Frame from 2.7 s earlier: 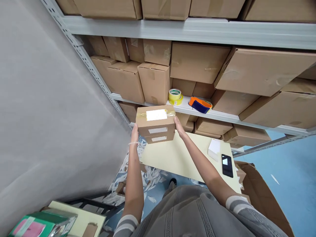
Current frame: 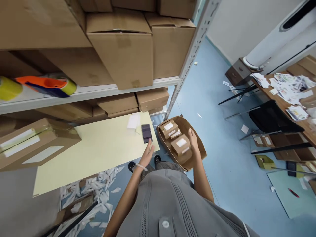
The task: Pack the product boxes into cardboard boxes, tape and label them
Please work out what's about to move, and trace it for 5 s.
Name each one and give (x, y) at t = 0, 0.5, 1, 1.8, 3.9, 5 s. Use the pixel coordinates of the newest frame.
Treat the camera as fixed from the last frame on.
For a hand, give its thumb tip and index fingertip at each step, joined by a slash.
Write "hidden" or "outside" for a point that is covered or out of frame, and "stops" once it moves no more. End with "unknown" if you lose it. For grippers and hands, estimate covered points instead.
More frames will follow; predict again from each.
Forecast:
green and pink product box: hidden hidden outside outside outside (12, 190)
left hand: (154, 145)/(151, 139) (103, 155)/(104, 148) outside outside outside (34, 189)/(26, 177)
right hand: (189, 130)/(189, 128) (154, 127)/(156, 125) (98, 127)/(101, 122) outside/(11, 224) outside (84, 150)/(97, 153)

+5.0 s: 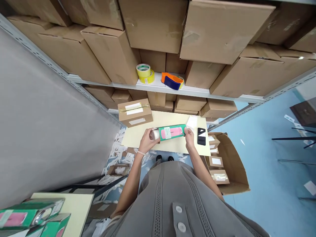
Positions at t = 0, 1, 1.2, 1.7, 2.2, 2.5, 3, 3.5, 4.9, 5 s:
green and pink product box: (172, 132) (141, 129) stops
white bottle with silver lid: (155, 134) (124, 132) (133, 121) (167, 115) (164, 120) (164, 116) (163, 127) (167, 105) (170, 87) (168, 87)
left hand: (159, 138)/(155, 130) (114, 141)/(116, 138) (124, 130)/(130, 126) (156, 114)/(162, 115) (170, 118)/(169, 109) (170, 117)/(165, 105) (159, 107)/(164, 106) (152, 97)/(162, 93) (159, 85)/(172, 82) (157, 85)/(171, 82)
right hand: (186, 127)/(187, 133) (150, 124)/(152, 123) (149, 121)/(149, 114) (165, 120)/(163, 115) (161, 133)/(159, 123) (160, 126)/(163, 115) (165, 124)/(156, 129) (173, 115)/(172, 107) (167, 103)/(184, 80) (165, 104)/(182, 81)

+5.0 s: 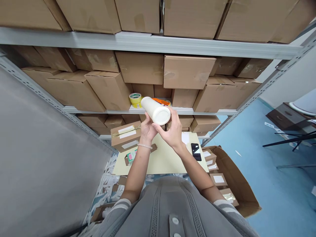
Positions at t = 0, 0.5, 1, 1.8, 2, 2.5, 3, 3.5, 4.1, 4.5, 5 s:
white bottle with silver lid: (156, 111) (149, 115) (160, 116) (165, 117) (162, 119) (162, 122) (163, 115) (169, 117) (169, 121) (175, 121) (177, 124)
left hand: (147, 110)/(158, 106) (150, 122)/(153, 112) (159, 118)/(162, 114) (161, 122)/(162, 116) (155, 119)/(163, 118) (153, 116)/(163, 117) (158, 122)/(158, 111) (163, 129)/(167, 118) (170, 130)/(162, 118) (168, 128)/(161, 113) (164, 128)/(161, 116)
right hand: (154, 124)/(165, 106) (164, 123)/(162, 119) (165, 131)/(171, 121) (167, 131)/(178, 121) (162, 133)/(171, 121) (157, 130)/(168, 115) (166, 131)/(171, 124) (173, 127)/(163, 133) (174, 129)/(189, 110) (182, 125)/(191, 112) (195, 125)/(194, 114)

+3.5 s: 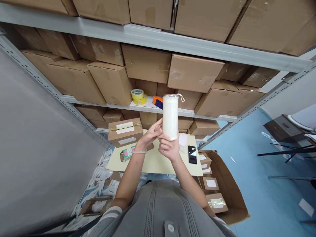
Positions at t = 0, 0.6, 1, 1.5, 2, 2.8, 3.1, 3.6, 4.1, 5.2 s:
green and pink product box: (129, 152) (129, 152) (129, 152) (129, 152) (129, 152) (134, 149) (134, 150) (133, 151) (162, 145) (173, 142)
white bottle with silver lid: (170, 117) (171, 122) (176, 122) (178, 126) (168, 131) (173, 162) (172, 162) (176, 158) (175, 146) (180, 147)
left hand: (164, 130)/(169, 119) (170, 131)/(164, 118) (169, 129)/(163, 113) (165, 128)/(163, 116) (178, 133)/(165, 117) (132, 156)/(129, 155) (126, 158)/(125, 153) (142, 150)/(143, 142) (163, 154)/(159, 144) (170, 151)/(170, 144)
right hand: (174, 129)/(163, 133) (175, 130)/(193, 113) (183, 128)/(194, 115) (197, 129)/(197, 117) (181, 128)/(174, 131) (177, 159)/(180, 157) (176, 159)/(179, 156) (179, 156)/(183, 155) (182, 147)/(186, 141) (190, 147)/(192, 149)

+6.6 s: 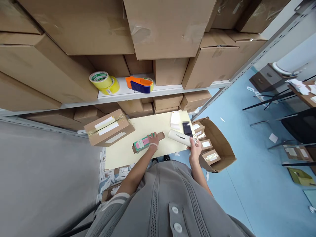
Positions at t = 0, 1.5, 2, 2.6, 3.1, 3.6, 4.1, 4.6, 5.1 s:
green and pink product box: (146, 142) (160, 139) (160, 139) (159, 140) (157, 139) (159, 137) (159, 138) (157, 142) (157, 141)
white bottle with silver lid: (182, 138) (167, 140) (160, 139) (157, 142) (157, 141) (158, 141) hidden hidden hidden
left hand: (158, 141)/(159, 136) (163, 145)/(158, 135) (162, 146)/(156, 135) (161, 146)/(154, 137) (158, 146)/(152, 136) (159, 145)/(150, 134) (159, 143)/(156, 138) (158, 146)/(151, 139) (157, 146)/(152, 139)
right hand: (192, 138)/(193, 140) (170, 139)/(172, 132) (160, 139)/(161, 132) (158, 143)/(154, 135) (155, 144)/(152, 140) (170, 134)/(170, 130) (161, 132)/(158, 129) (151, 148)/(150, 137) (152, 144)/(151, 136)

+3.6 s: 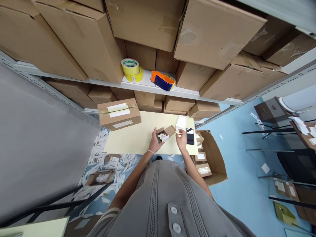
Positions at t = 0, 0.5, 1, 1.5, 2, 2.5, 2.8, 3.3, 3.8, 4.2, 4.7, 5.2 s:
green and pink product box: (162, 136) (163, 137) (160, 140) (159, 139) (159, 138) (161, 137) (155, 134) (143, 127) stops
left hand: (164, 143)/(158, 129) (164, 141)/(163, 135) (162, 143)/(157, 134) (161, 142)/(158, 134) (162, 144)/(158, 135) (162, 140)/(155, 133) unknown
right hand: (177, 134)/(178, 131) (170, 130)/(167, 127) (156, 143)/(157, 132) (157, 139)/(158, 132) (158, 136)/(158, 130) (168, 134)/(164, 135) (159, 132)/(157, 132) (141, 126)/(143, 125) (154, 127)/(158, 121) (144, 139)/(144, 128) (110, 231)/(91, 230) outside

